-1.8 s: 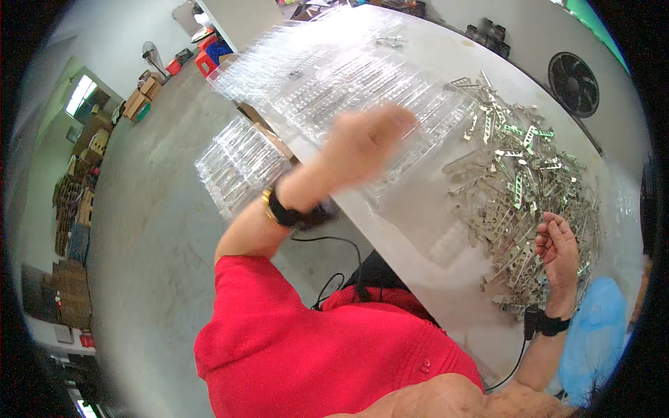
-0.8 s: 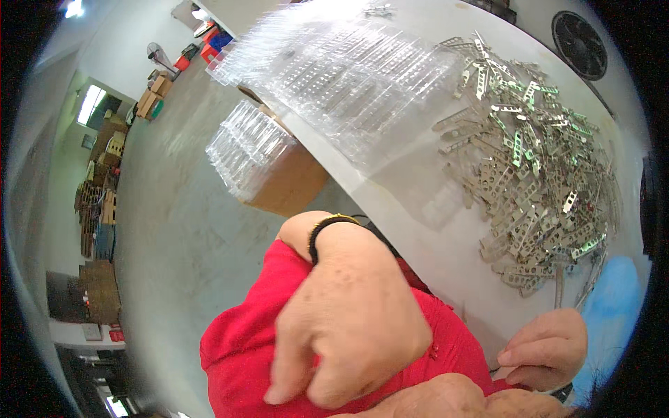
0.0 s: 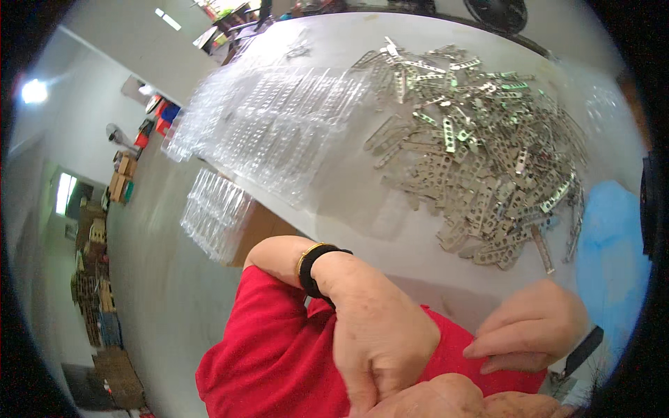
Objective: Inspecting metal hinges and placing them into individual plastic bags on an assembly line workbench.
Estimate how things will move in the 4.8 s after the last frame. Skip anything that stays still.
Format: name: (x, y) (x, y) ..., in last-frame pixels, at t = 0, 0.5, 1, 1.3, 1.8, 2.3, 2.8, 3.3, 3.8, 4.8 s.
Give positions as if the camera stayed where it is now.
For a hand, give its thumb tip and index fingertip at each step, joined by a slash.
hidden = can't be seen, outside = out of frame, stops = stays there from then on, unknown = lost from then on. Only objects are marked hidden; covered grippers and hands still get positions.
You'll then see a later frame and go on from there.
left hand: (380, 412)/(387, 382) (463, 214)/(465, 209) (455, 177)/(452, 167) (459, 164)/(453, 162) (459, 150)/(456, 152) (454, 145)/(455, 150) (452, 142)/(455, 149) (450, 138)/(452, 146) (458, 137)/(458, 144) (456, 153)/(459, 153)
right hand: (481, 369)/(474, 349) (489, 376)/(471, 359) (548, 173)/(542, 168) (529, 147)/(537, 145) (526, 149)/(534, 147) (522, 162)/(527, 156) (531, 180)/(529, 173) (527, 174)/(535, 166) (535, 167)/(537, 163) (476, 186)/(480, 173)

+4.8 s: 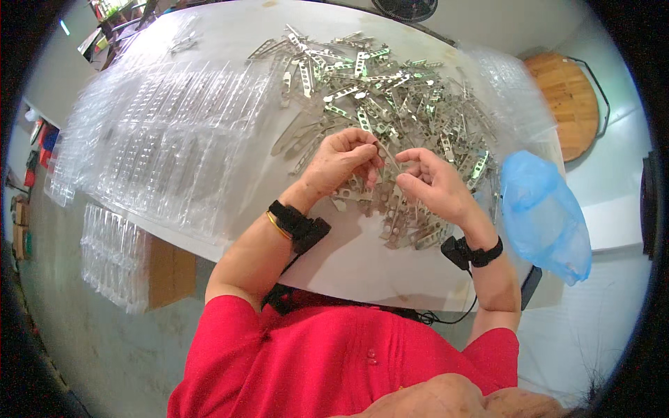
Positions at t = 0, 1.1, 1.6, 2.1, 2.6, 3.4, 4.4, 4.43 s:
perforated metal hinge strip: (388, 159) (409, 142) (415, 142) stops
left hand: (375, 149)/(377, 148) (370, 134)/(373, 133) (371, 138)/(377, 136) (369, 140)/(377, 136) stops
right hand: (403, 180)/(401, 165) (447, 147)/(439, 140) (455, 145)/(445, 138) (455, 144)/(447, 138) (457, 149)/(449, 142) stops

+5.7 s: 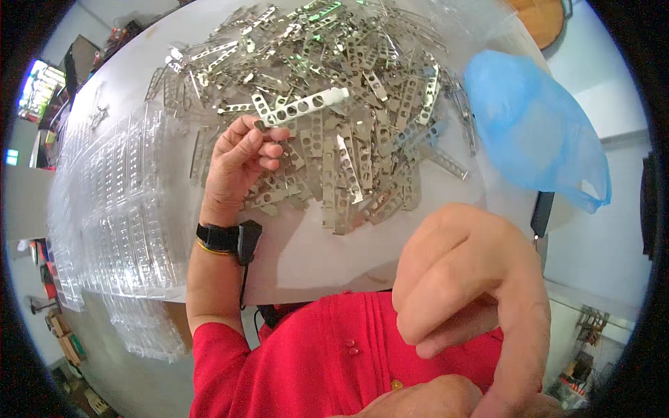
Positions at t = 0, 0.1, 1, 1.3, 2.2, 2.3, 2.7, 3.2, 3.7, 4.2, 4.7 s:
perforated metal hinge strip: (303, 107) (304, 108) (298, 112) (327, 109) (348, 116) (339, 108) (343, 102) (344, 113) (354, 130) (343, 138) (276, 101)
left hand: (251, 132)/(258, 124) (253, 132)/(260, 123) (254, 133)/(259, 128) (272, 121)/(282, 118) (294, 108)/(313, 102) (295, 116)/(308, 107) (296, 115)/(308, 107) (297, 118)/(306, 111) (330, 163)/(338, 147) (347, 166)/(344, 162) (280, 97)/(291, 100)
right hand: (400, 353)/outside (419, 354)/outside (366, 131)/(340, 102) (381, 116)/(361, 94) (386, 89)/(386, 86) (386, 83)/(385, 82) (397, 76)/(376, 76) (389, 88)/(374, 79) (379, 100)/(362, 84) (356, 111)/(347, 93) (378, 109)/(369, 96)

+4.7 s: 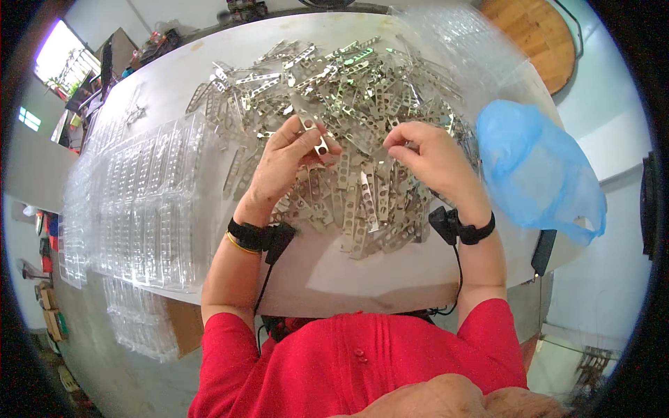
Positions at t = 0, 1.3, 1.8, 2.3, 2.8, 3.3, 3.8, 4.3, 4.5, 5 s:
perforated metal hinge strip: (313, 133) (330, 140) (323, 133) (313, 128) (311, 127) (321, 130) (323, 126) (335, 143) (346, 154) (351, 163)
perforated metal hinge strip: hidden (376, 132) (369, 134) (356, 149) (352, 164) (364, 168) (382, 146) (382, 147) (375, 152) (365, 162)
left hand: (316, 130)/(325, 134) (342, 154)/(347, 153) (335, 145)/(341, 152) (324, 138)/(330, 142) (325, 135)/(321, 145) (334, 138)/(336, 149) (320, 133)/(327, 137) (329, 141)/(339, 143) (335, 147)/(343, 149) (346, 158)/(350, 161)
right hand: (397, 150)/(391, 138) (402, 112)/(403, 116) (404, 114)/(399, 113) (394, 175)/(384, 173) (373, 177)/(371, 162) (367, 173)/(375, 173) (381, 152)/(388, 154) (381, 152)/(388, 153) (375, 158)/(382, 159) (367, 169)/(376, 169)

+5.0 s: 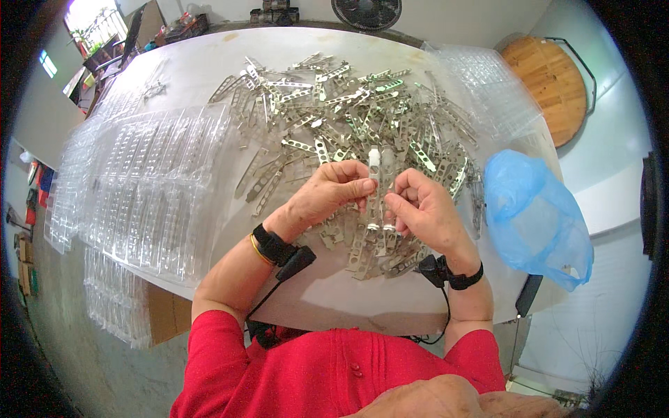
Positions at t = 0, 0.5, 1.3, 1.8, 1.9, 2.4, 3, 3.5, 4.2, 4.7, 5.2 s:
left hand: (370, 182)/(372, 185) (369, 182)/(373, 187) (371, 182)/(376, 190) (372, 181)/(373, 189) (372, 181)/(372, 188) (366, 178)/(368, 158) (364, 184)/(368, 163) stops

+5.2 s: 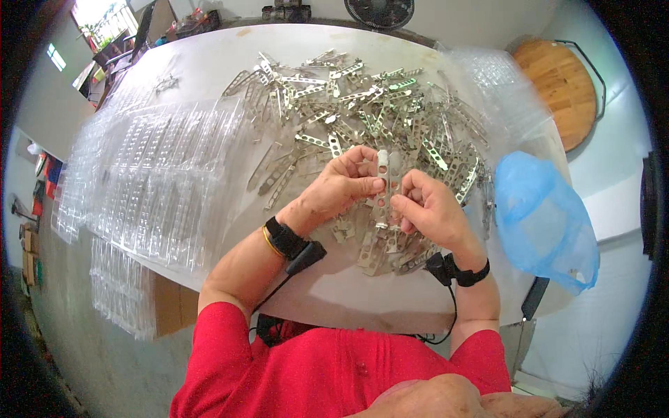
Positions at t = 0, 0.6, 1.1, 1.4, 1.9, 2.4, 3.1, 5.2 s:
left hand: (378, 181)/(382, 161) (375, 182)/(380, 161) (375, 179)/(378, 160) (376, 179)/(379, 161) (377, 179)/(377, 170) (375, 177)/(371, 176) (370, 173)/(373, 172) (380, 177)/(383, 169)

